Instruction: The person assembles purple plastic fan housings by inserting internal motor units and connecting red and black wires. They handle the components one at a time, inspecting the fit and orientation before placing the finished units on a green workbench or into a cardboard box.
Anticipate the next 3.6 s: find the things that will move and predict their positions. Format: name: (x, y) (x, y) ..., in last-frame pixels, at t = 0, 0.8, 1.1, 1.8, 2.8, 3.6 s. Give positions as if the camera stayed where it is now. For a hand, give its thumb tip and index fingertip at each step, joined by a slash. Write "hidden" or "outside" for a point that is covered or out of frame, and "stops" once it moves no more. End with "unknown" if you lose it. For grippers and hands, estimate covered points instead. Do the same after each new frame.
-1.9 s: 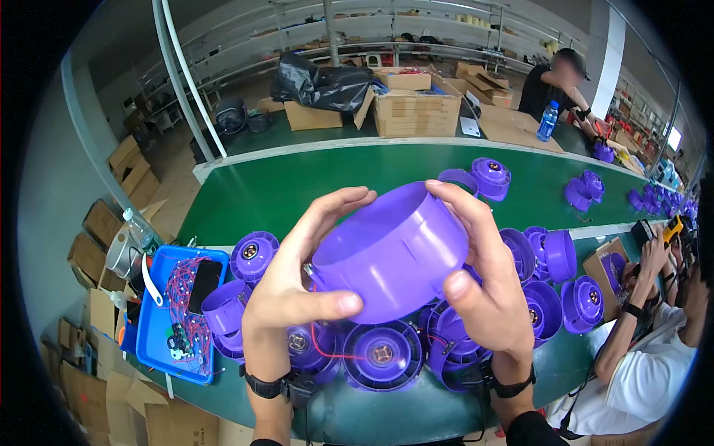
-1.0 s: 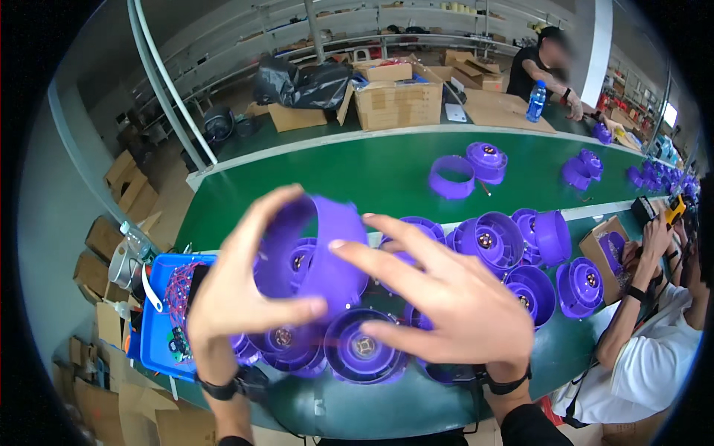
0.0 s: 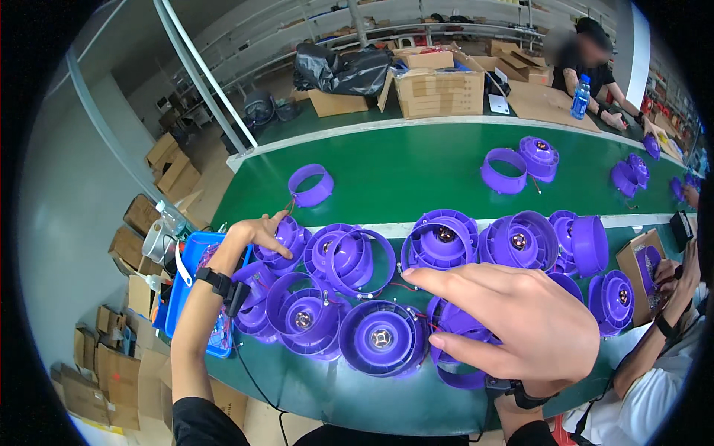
purple fan housing with motor: (281, 242) (394, 188) (390, 183) stops
purple plastic ring with wires: (255, 288) hidden hidden (254, 286) (351, 283) (390, 229)
left hand: (288, 261)/(283, 213) (384, 217)/(400, 163) (381, 181)/(386, 149) (247, 301)/(247, 283) (278, 294)/(292, 279) (380, 324)/(328, 173)
right hand: (446, 343)/(423, 276) (458, 356)/(432, 290) (458, 349)/(433, 283) (444, 361)/(413, 297) (339, 326)/(387, 178) (395, 304)/(420, 182)

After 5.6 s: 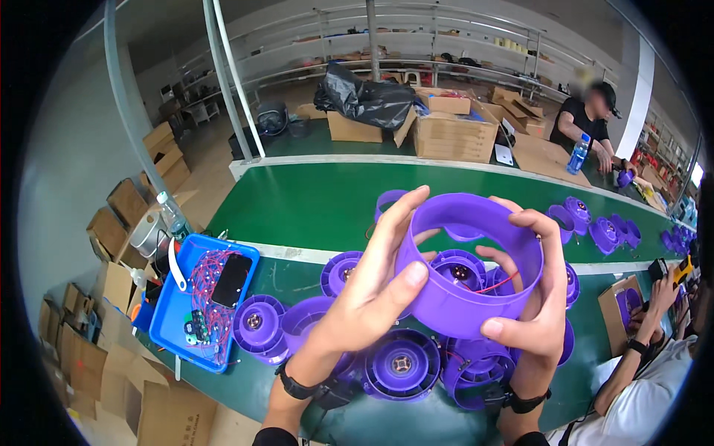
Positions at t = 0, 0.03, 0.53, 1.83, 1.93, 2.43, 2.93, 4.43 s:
purple plastic ring with wires: (469, 265) (471, 266) (455, 308) (464, 253) (459, 265) (462, 267) (479, 283) (294, 214)
left hand: (434, 269)/(407, 183) (434, 268)/(409, 183) (414, 340)/(405, 200) (446, 306)/(395, 193) (450, 313)/(399, 189) (438, 295)/(416, 200) (410, 263)/(409, 201) (278, 257)/(279, 227)
right hand: (489, 327)/(521, 205) (490, 326)/(521, 203) (526, 373)/(513, 205) (511, 288)/(517, 193) (498, 298)/(508, 196) (511, 286)/(497, 200) (570, 269)/(495, 204) (519, 301)/(528, 214)

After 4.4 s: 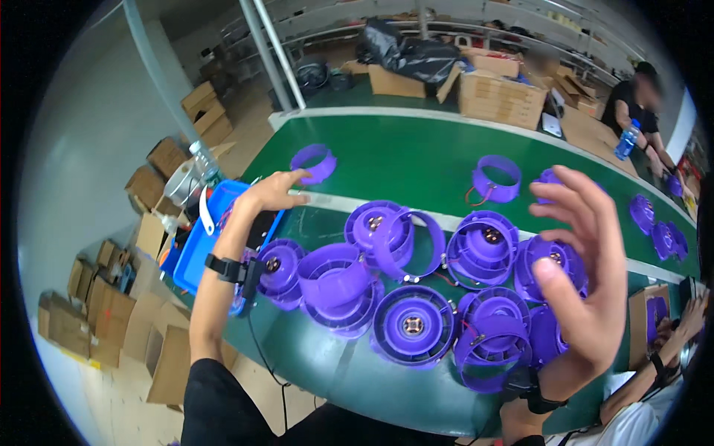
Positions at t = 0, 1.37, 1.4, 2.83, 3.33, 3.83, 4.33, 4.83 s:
purple fan housing with motor: (281, 271) (393, 173) (391, 173) (426, 174) stops
purple plastic ring with wires: (332, 275) (332, 275) (332, 275) (273, 237) (302, 240) (364, 245) (504, 254) (478, 194)
left hand: (305, 202)/(310, 173) (390, 191)/(404, 148) (390, 193)/(404, 152) (241, 228)/(235, 194) (303, 275)/(321, 227) unknown
right hand: (545, 269)/(565, 167) (512, 293)/(513, 216) (508, 294)/(509, 218) (446, 343)/(445, 285) (333, 327)/(340, 236) (319, 318)/(339, 255) (398, 275)/(437, 201) (503, 261)/(545, 175)

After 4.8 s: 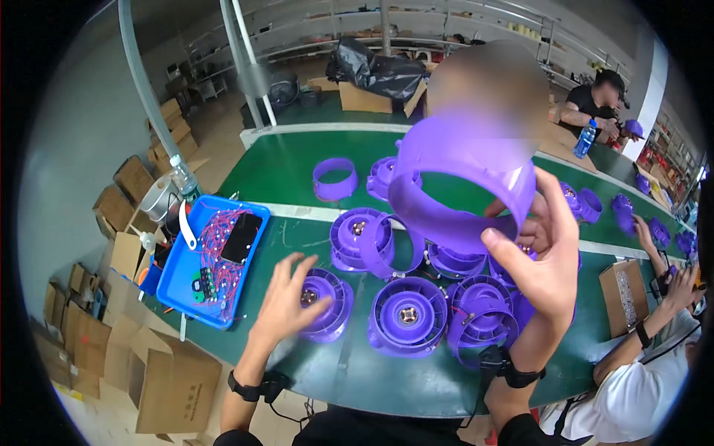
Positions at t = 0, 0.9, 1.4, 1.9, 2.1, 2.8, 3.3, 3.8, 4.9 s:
purple plastic ring with wires: (463, 184) (426, 192) (435, 174) (431, 184) (463, 195) (451, 207) (458, 215) (448, 195) (477, 186)
left hand: (323, 300)/(312, 259) (442, 219)/(378, 123) (413, 193)/(365, 119) (450, 223)/(355, 112) (433, 209)/(375, 117) (422, 192)/(403, 134) (419, 199)/(399, 138) (446, 245)/(403, 138) (439, 224)/(371, 139)
right hand: (486, 234)/(510, 167) (453, 232)/(492, 141) (453, 212)/(489, 144) (468, 213)/(509, 144) (525, 187)/(531, 146) (530, 185)/(503, 146) (538, 170)/(481, 149) (493, 217)/(539, 137) (489, 195)/(493, 139)

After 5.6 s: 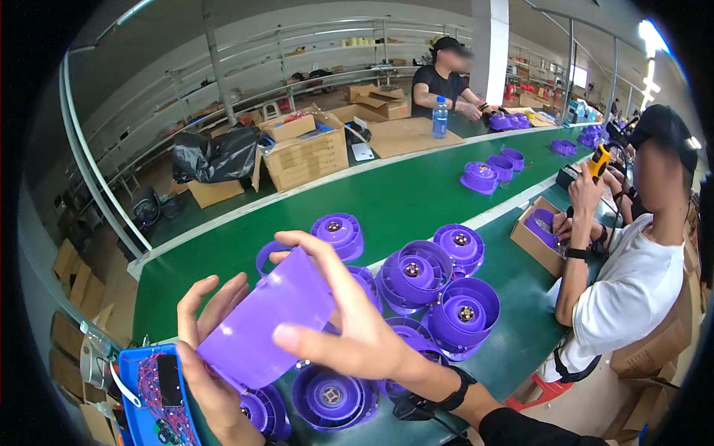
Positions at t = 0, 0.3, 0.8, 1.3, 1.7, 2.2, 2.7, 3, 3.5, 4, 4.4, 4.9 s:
purple plastic ring with wires: (268, 320) (275, 317) (244, 320) (237, 306) (220, 313) (253, 295) (278, 299) (292, 329) (173, 283) (183, 301) stops
purple fan housing with motor: (262, 414) (262, 414) (262, 414) (262, 414) (262, 414) (262, 414) (262, 414) (262, 414) (262, 414) (262, 414) (242, 416) (223, 281)
left hand: (165, 347)/(212, 278) (167, 370)/(193, 279) (172, 371)/(157, 312) (198, 379)/(145, 312) (142, 319)/(141, 290) (199, 319)/(184, 270) (220, 306)/(222, 270) (302, 377)/(269, 299) (190, 317)/(167, 309) (212, 359)/(200, 323) (250, 438)/(231, 377) (225, 297)/(217, 252)
right hand: (279, 344)/(285, 237) (295, 344)/(289, 227) (305, 277)/(266, 255) (307, 259)/(266, 255) (247, 384)/(247, 257) (268, 358)/(279, 231) (285, 344)/(297, 240) (290, 340)/(289, 266) (303, 356)/(278, 292) (328, 381)/(292, 342) (333, 391)/(296, 351) (341, 389)/(311, 352)

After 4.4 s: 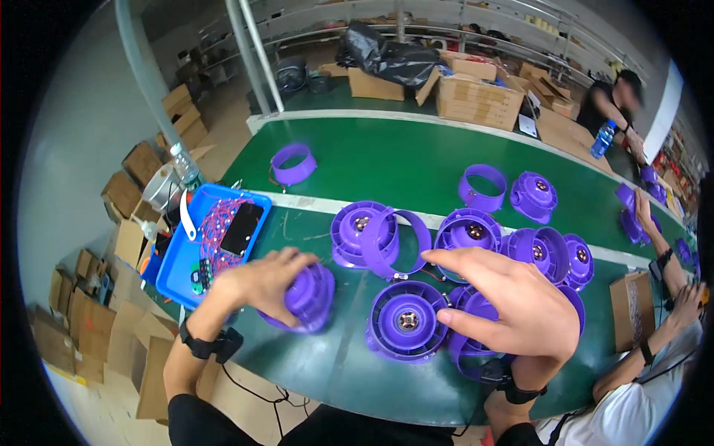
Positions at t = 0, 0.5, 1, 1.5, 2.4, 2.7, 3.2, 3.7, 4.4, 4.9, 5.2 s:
purple fan housing with motor: (301, 297) (354, 164) (388, 154) stops
purple plastic ring with wires: (396, 243) (396, 243) (392, 242) (401, 146) (466, 191) (479, 183) (470, 177) (459, 178) (352, 152) (280, 165) (273, 158)
left hand: (289, 321)/(311, 255) (339, 181)/(353, 138) (377, 215)/(391, 203) (346, 150)/(320, 103) (443, 210)/(420, 134) (421, 205)/(435, 137) (436, 239)/(429, 133) (412, 172)/(408, 121) (318, 136)/(307, 107) (277, 171)/(259, 180) (310, 173)/(304, 162)
right hand: (445, 316)/(435, 257) (448, 319)/(443, 267) (457, 313)/(449, 257) (470, 273)/(488, 184) (482, 196)/(502, 160) (506, 181)/(515, 168) (487, 185)/(506, 175) (520, 184)/(502, 174) (506, 183)/(499, 160) (477, 197)/(485, 165) (485, 198)/(493, 159)

